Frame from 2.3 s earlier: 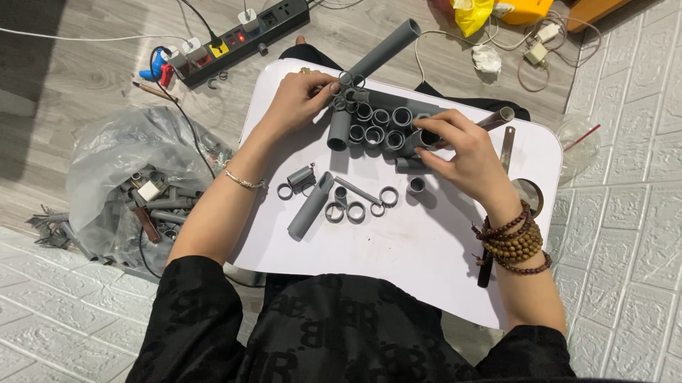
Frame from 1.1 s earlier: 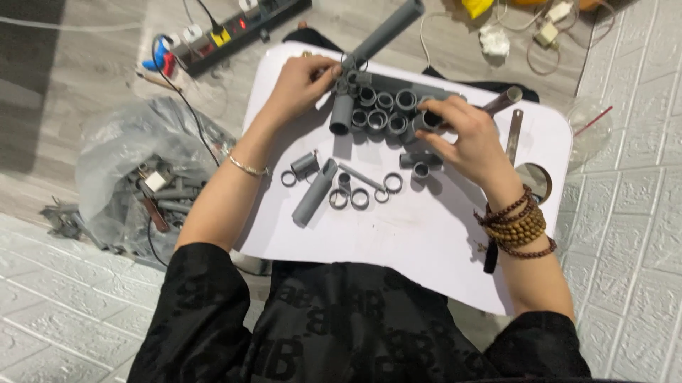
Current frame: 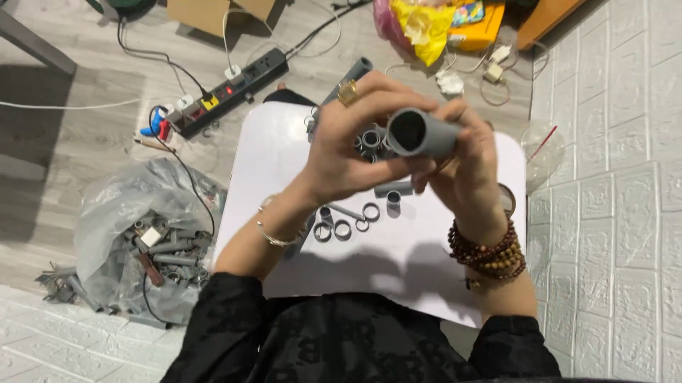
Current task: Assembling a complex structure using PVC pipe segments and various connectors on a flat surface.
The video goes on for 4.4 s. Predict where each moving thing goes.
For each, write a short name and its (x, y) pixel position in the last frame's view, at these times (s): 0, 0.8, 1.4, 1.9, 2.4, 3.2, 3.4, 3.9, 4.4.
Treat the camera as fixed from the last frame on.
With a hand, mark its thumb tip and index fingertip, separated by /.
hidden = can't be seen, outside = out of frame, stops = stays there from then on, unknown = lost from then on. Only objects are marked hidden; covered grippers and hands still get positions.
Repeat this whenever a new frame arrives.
short gray PVC coupling sleeve: (445, 138) (470, 165) (459, 166) (469, 164) (456, 165) (461, 171) (461, 205) (448, 227) (454, 215)
gray PVC pipe segment: (416, 132) (404, 164) (393, 161) (403, 161) (402, 167) (425, 171) (438, 203) (428, 225) (425, 209)
left hand: (431, 164)/(427, 112) (417, 196)/(433, 140) (412, 190)/(422, 145) (416, 189)/(428, 145) (422, 182)/(437, 141) (441, 186)/(440, 148) (449, 218)/(435, 188) (442, 237)/(439, 209) (441, 232)/(443, 192)
right hand: (469, 132)/(434, 125) (456, 184)/(477, 143) (432, 185)/(460, 147) (442, 182)/(468, 140) (447, 192)/(480, 146) (608, 222)/(598, 144) (530, 207)/(478, 123) (450, 229)/(432, 196) (454, 196)/(434, 164)

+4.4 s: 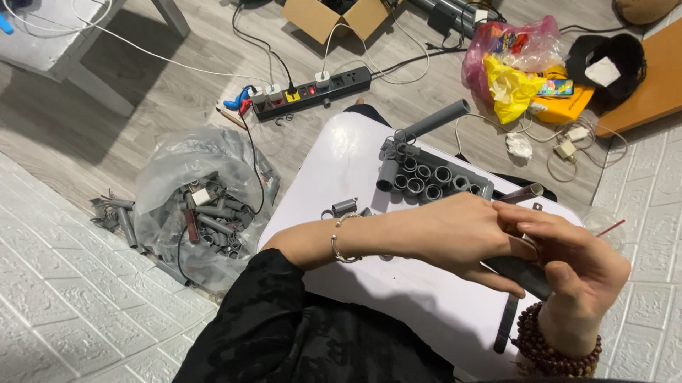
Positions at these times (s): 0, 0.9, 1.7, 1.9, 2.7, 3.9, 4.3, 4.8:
short gray PVC coupling sleeve: (535, 281) (541, 242) (539, 245) (537, 240) (537, 237) (518, 240) stops
gray PVC pipe segment: (502, 266) (499, 231) (498, 233) (496, 230) (495, 224) (483, 231) stops
left hand: (517, 292)/(522, 255) (517, 260)/(521, 217) (514, 263)/(524, 220) (518, 260)/(523, 216) (513, 249)/(512, 213) (503, 255)/(494, 226) (504, 251)/(492, 222) (506, 250)/(491, 223)
right hand: (548, 263)/(527, 227) (531, 260)/(553, 224) (528, 269)/(553, 228) (520, 261)/(549, 226) (523, 250)/(543, 234) (507, 261)/(519, 236) (507, 259)/(518, 233) (506, 258)/(517, 231)

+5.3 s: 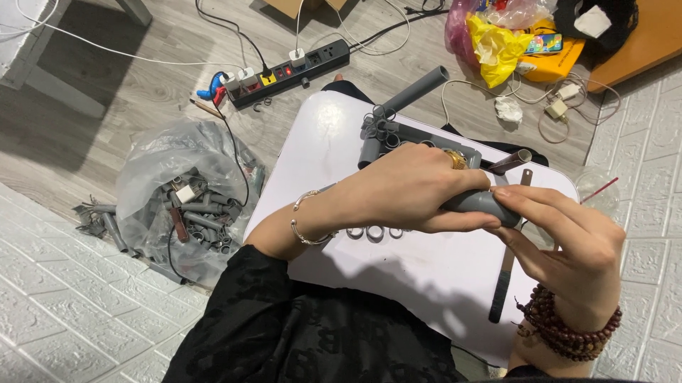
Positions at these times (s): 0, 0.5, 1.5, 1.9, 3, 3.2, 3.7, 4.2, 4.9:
short gray PVC coupling sleeve: (501, 207) (504, 214) (508, 220) (506, 220) (507, 217) (504, 214) (493, 211) (492, 208) (492, 221)
gray PVC pipe segment: (462, 202) (467, 204) (467, 206) (465, 205) (466, 204) (462, 202) (455, 202) (455, 200) (452, 212)
left hand: (488, 221)/(473, 193) (492, 231)/(477, 196) (493, 234)/(487, 196) (492, 233)/(487, 196) (486, 237)/(492, 190) (473, 225)/(490, 185) (463, 225)/(480, 185) (463, 224)/(481, 184) (473, 239)/(456, 214)
right hand: (491, 226)/(502, 197) (489, 228)/(513, 195) (491, 240)/(515, 203) (492, 245)/(516, 201) (497, 238)/(519, 197) (497, 233)/(519, 196) (495, 230)/(510, 196) (496, 231)/(509, 199) (496, 245)/(500, 226)

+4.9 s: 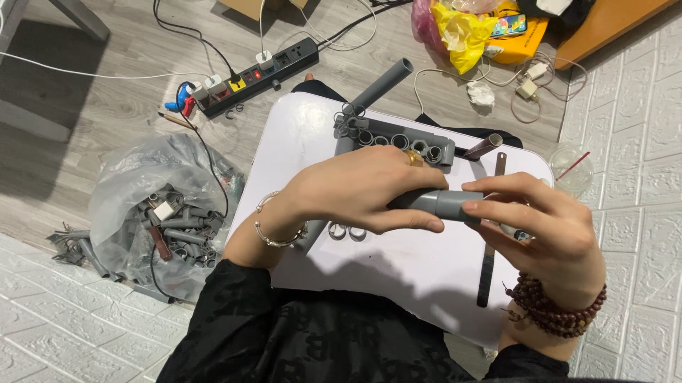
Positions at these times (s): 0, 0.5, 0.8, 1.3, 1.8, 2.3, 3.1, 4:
short gray PVC coupling sleeve: (459, 205) (463, 203) (465, 195) (457, 176) (450, 174) (454, 189) (458, 195) (466, 194)
gray PVC pipe segment: (418, 201) (420, 198) (429, 196) (423, 177) (421, 174) (425, 188) (428, 194) (432, 192)
left hand: (439, 226)/(423, 202) (445, 224)/(430, 193) (446, 213)/(431, 180) (436, 195)/(433, 154) (430, 190)/(431, 155) (437, 202)/(426, 172) (433, 208)/(423, 181) (438, 208)/(442, 173)
right hand: (468, 228)/(468, 209) (458, 222)/(472, 188) (468, 208)/(469, 180) (460, 201)/(467, 146) (460, 211)/(456, 154) (453, 214)/(453, 174) (458, 216)/(455, 179) (454, 207)/(457, 172)

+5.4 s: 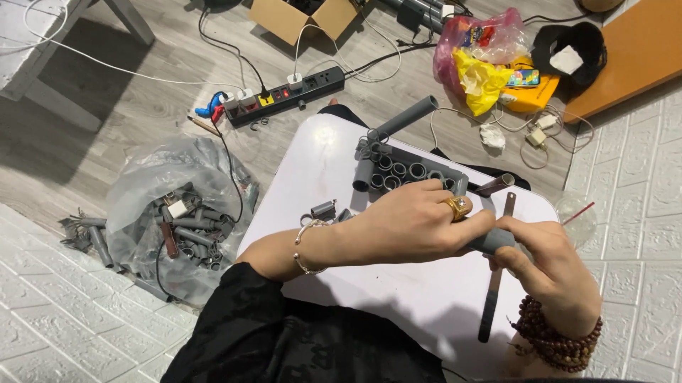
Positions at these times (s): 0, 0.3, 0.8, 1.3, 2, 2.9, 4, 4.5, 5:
short gray PVC coupling sleeve: (497, 242) (494, 230) (484, 225) (483, 232) (506, 240) (503, 257) (499, 305) (496, 278) (495, 287)
gray PVC pipe segment: (472, 240) (467, 232) (452, 219) (453, 224) (461, 225) (466, 249) (462, 293) (460, 263) (463, 280)
left hand: (475, 233)/(476, 216) (470, 233)/(475, 204) (468, 240)/(454, 203) (450, 230)/(457, 204) (469, 246)/(493, 206) (474, 264)/(483, 232) (463, 304)/(447, 289) (466, 279)/(471, 256) (463, 292)/(462, 270)
right hand: (494, 253)/(484, 254) (490, 246)/(481, 228) (463, 241)/(482, 212) (456, 236)/(480, 220) (488, 237)/(492, 231) (486, 257)/(491, 243) (540, 300)/(470, 278) (543, 264)/(492, 228) (530, 286)/(489, 216)

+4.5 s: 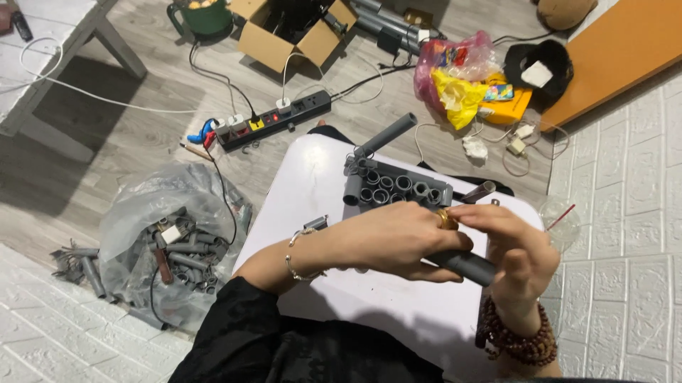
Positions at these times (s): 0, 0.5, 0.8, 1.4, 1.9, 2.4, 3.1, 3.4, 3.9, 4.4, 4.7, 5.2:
short gray PVC coupling sleeve: (477, 270) (477, 279) (485, 273) (491, 272) (489, 283) (484, 279) (492, 267) (493, 269) (466, 253) (474, 175) (467, 172) (429, 191)
gray PVC pipe segment: (444, 260) (449, 277) (452, 266) (461, 264) (459, 273) (458, 266) (458, 260) (457, 257) (440, 246) (394, 153) (383, 159) (363, 164)
left hand: (450, 274)/(454, 252) (449, 288)/(448, 267) (455, 278)/(455, 259) (473, 281)/(469, 253) (477, 300)/(470, 268) (468, 296)/(456, 260) (473, 283)/(469, 255) (478, 287)/(474, 257) (445, 268)/(448, 243) (412, 171)/(419, 146) (384, 174)/(399, 145) (363, 177)/(373, 152)
right hand: (515, 252)/(470, 222) (504, 273)/(465, 211) (544, 271)/(495, 228) (546, 265)/(511, 249) (528, 264)/(503, 247) (510, 279)/(485, 267) (559, 250)/(525, 228) (526, 241)/(512, 224) (467, 209)/(455, 194) (475, 184)/(477, 162) (467, 186)/(472, 156) (436, 201)/(436, 176)

